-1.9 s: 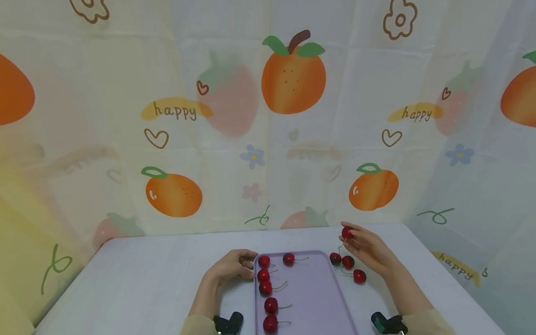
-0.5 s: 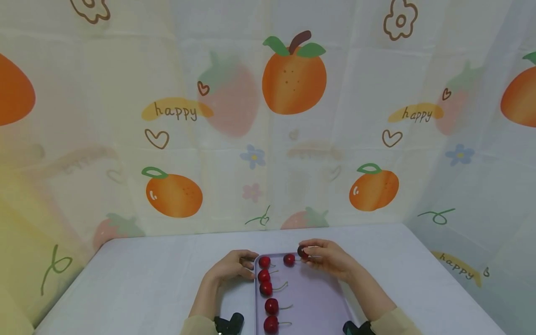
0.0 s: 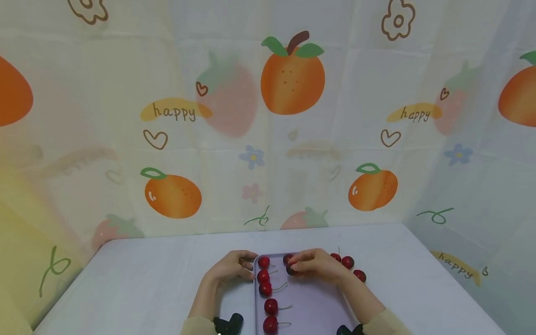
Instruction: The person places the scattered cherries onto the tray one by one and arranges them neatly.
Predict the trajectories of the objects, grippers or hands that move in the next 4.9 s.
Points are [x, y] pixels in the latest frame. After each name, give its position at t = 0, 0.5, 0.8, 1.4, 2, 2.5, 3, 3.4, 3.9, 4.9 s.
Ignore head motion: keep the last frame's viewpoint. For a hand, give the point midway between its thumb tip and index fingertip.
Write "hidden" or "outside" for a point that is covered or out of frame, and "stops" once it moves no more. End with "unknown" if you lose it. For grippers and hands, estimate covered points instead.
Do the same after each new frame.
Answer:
right hand: [286, 264] [287, 268] [287, 268] [288, 266] [295, 262] [312, 247] [339, 243] [350, 253] [352, 266] [350, 274]

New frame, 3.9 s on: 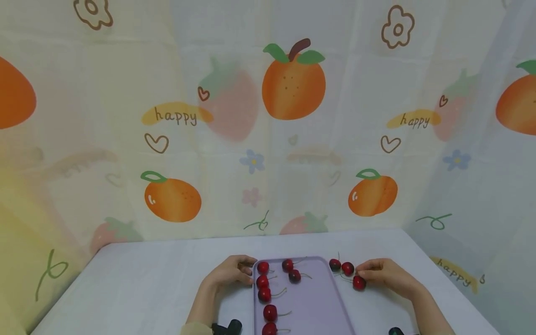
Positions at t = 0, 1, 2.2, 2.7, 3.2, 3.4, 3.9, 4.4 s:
red cherry: [358, 283] [358, 282] [346, 257] [332, 245] [315, 250] [311, 253] [305, 271] [299, 285]
right hand: [351, 271] [349, 280] [339, 256] [328, 239] [312, 247] [306, 250] [301, 266] [294, 279]

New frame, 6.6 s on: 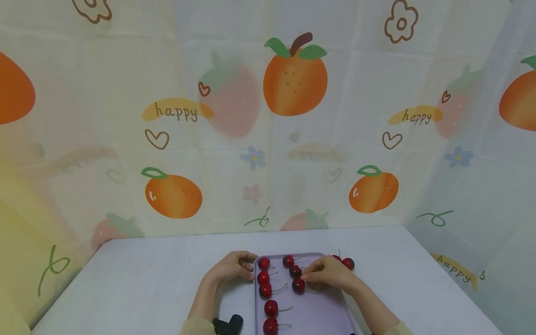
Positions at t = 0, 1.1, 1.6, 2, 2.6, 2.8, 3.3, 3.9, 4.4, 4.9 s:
red cherry: [348, 264] [348, 264] [348, 264] [348, 264] [347, 264] [347, 264] [348, 264] [358, 250] [352, 238] [326, 242]
right hand: [298, 276] [342, 248] [341, 255] [341, 257] [342, 260] [341, 260] [342, 260] [353, 244] [349, 236] [323, 240]

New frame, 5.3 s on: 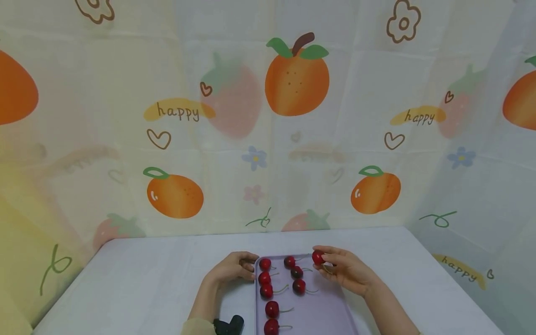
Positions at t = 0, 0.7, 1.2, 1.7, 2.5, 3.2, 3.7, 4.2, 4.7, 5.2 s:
red cherry: [318, 257] [308, 287] [306, 296] [307, 293] [306, 299] [301, 296] stops
right hand: [313, 251] [301, 279] [299, 291] [301, 287] [301, 292] [301, 290] [305, 286] [324, 265] [341, 251] [339, 246]

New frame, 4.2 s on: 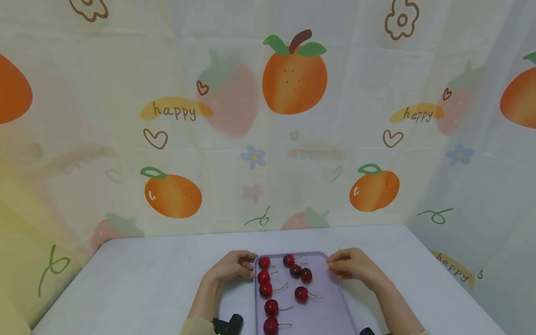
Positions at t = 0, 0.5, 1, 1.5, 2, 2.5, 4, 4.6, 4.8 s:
red cherry: [336, 259] [336, 259] [336, 259] [336, 261] [337, 263] [338, 264] [319, 269] [308, 298] [306, 304]
right hand: [322, 264] [339, 250] [338, 244] [334, 246] [332, 248] [339, 250] [328, 260] [317, 283] [316, 289]

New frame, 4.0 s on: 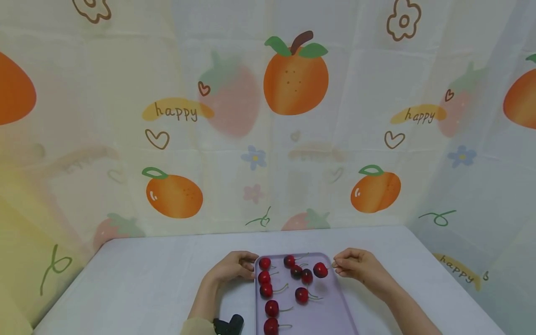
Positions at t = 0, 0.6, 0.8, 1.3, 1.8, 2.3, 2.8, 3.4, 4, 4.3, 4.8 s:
red cherry: [307, 276] [307, 276] [307, 276] [307, 276] [307, 276] [307, 276] [307, 276] [307, 276] [307, 276] [309, 275] [321, 274]
red cherry: [320, 270] [308, 299] [306, 305] [303, 318] stops
right hand: [329, 261] [318, 284] [316, 290] [313, 300] [315, 308] [317, 306] [318, 288] [310, 291] [312, 295] [314, 293] [324, 278]

